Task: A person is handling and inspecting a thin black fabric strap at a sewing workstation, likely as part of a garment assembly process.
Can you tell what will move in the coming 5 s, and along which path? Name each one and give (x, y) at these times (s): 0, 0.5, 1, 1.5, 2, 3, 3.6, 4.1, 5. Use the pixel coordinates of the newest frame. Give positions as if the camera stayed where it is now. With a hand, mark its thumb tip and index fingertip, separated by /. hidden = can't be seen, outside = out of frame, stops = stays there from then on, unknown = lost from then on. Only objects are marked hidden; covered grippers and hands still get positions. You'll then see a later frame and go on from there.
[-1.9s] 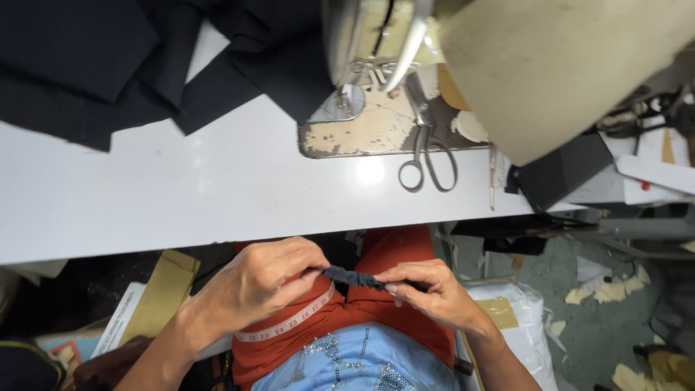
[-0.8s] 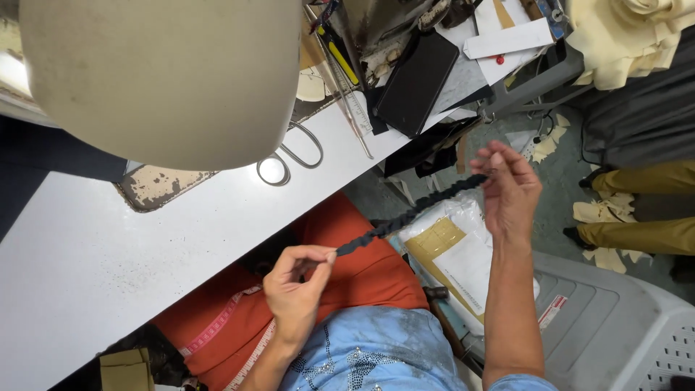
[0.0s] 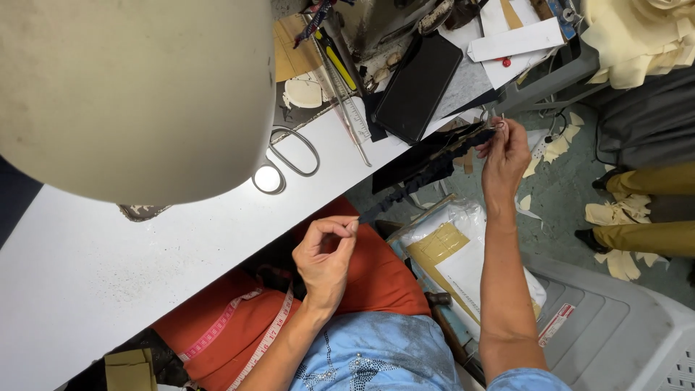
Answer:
thin black fabric strap: (434, 172) (440, 170) (441, 172) (426, 178) (421, 179) (422, 184) stops
left hand: (355, 224)/(348, 236) (380, 218)/(379, 237) (383, 224)/(384, 231) (368, 226)/(367, 220) (361, 230)/(363, 224) (367, 236)/(361, 232) (362, 236)/(362, 232) (365, 240)/(366, 236) (368, 243)/(364, 245)
right hand: (505, 124)/(490, 127) (504, 136)/(496, 134) (487, 141)/(488, 142) (467, 165)/(463, 161) (413, 201)/(403, 203) (384, 221)/(381, 218) (385, 223)/(384, 219) (387, 227)/(386, 223) (388, 228)/(386, 225)

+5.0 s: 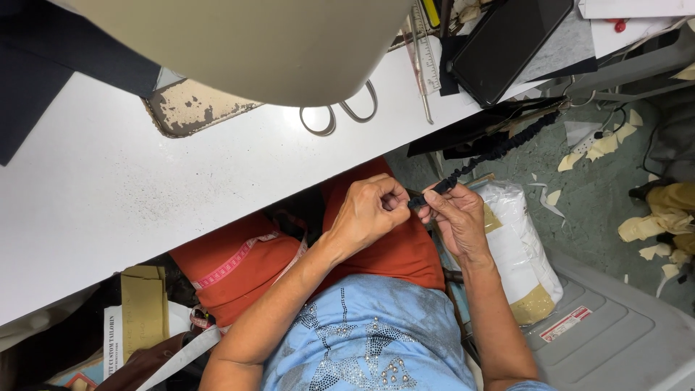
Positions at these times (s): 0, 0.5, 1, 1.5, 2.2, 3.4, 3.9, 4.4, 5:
thin black fabric strap: (482, 159) (481, 161) (480, 161) (483, 160) (484, 158) hidden hidden (473, 186) (489, 140)
left hand: (406, 206)/(401, 207) (405, 210)/(406, 204) (407, 214)/(411, 201) (408, 212)/(409, 204) (414, 214)/(415, 202) (404, 196)/(407, 183) unknown
right hand: (427, 194)/(425, 191) (428, 197)/(425, 195) (428, 197)/(426, 196) (433, 198)/(430, 205) (415, 209)/(419, 203) unknown

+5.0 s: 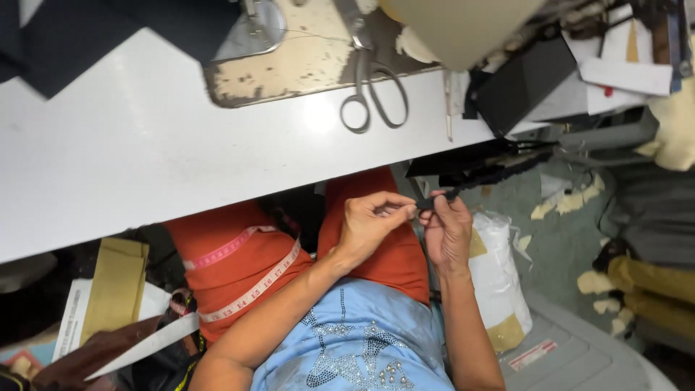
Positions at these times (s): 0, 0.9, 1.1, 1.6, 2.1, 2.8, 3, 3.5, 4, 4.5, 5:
left hand: (413, 209)/(413, 199) (409, 214)/(412, 207) (408, 214)/(411, 208) (402, 221)/(402, 213) (409, 221)/(409, 214) (408, 221)/(408, 216) (403, 221)/(401, 214) (403, 228)/(404, 217) (410, 232)/(412, 230) (411, 228)/(413, 225) (408, 228)/(409, 230)
right hand: (437, 198)/(434, 193) (428, 204)/(425, 201) (428, 205)/(424, 202) (436, 202)/(429, 201) (435, 204)/(430, 206) (437, 205)/(427, 206) (442, 209)/(426, 203) (432, 211)/(430, 214) (434, 215)/(431, 219) (432, 216)/(431, 220) (438, 215)/(430, 219)

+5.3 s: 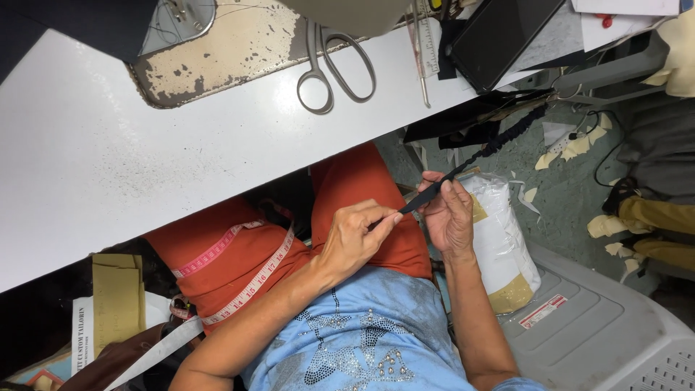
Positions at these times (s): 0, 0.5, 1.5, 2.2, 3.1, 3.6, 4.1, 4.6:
thin black fabric strap: (476, 157) (477, 159) (479, 156) (470, 164) (474, 162) (474, 161) (472, 160) (460, 167)
left hand: (396, 217)/(400, 218) (402, 212)/(410, 206) (406, 208)/(411, 209) (384, 225)/(388, 226) (397, 220)/(406, 214) (403, 215)/(401, 224) (395, 215)/(392, 221) (366, 230)/(369, 235)
right hand: (444, 182)/(426, 176) (434, 184)/(427, 187) (431, 187)/(424, 191) (447, 177)/(436, 177) (442, 177)/(434, 180) (442, 177)/(434, 180) (465, 170)/(439, 170) (445, 177)/(431, 179)

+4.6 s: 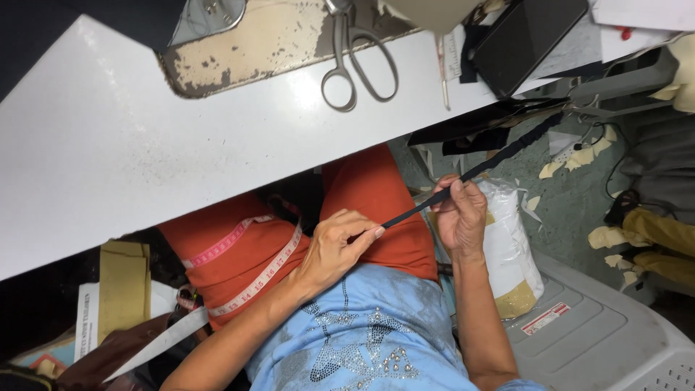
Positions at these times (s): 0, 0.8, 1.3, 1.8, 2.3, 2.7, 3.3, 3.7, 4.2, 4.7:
left hand: (380, 229)/(383, 235) (399, 236)/(405, 226) (403, 230)/(409, 229) (408, 232)/(413, 233) (404, 227)/(408, 228) (393, 223)/(389, 225) (364, 239)/(367, 238) (368, 237)/(374, 225) (371, 240)/(383, 228) (377, 239)/(386, 237)
right hand: (458, 181)/(443, 182) (460, 182)/(448, 188) (458, 182)/(446, 188) (455, 185)/(443, 191) (453, 184)/(441, 191) (482, 186)/(439, 182) (459, 188)/(435, 183) (447, 185)/(435, 192) stops

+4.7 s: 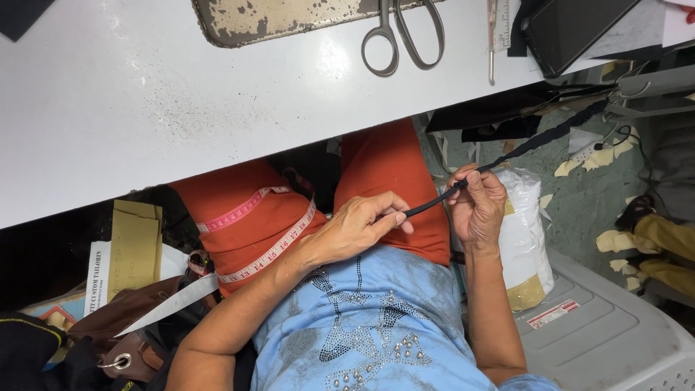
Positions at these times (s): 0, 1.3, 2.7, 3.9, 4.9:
left hand: (401, 217)/(409, 216) (404, 206)/(404, 205) (384, 215)/(395, 202) (388, 223)/(389, 203) unknown
right hand: (472, 171)/(459, 180) (504, 170)/(459, 169) (478, 169)/(457, 173) (427, 190)/(416, 194) (427, 190)/(417, 196)

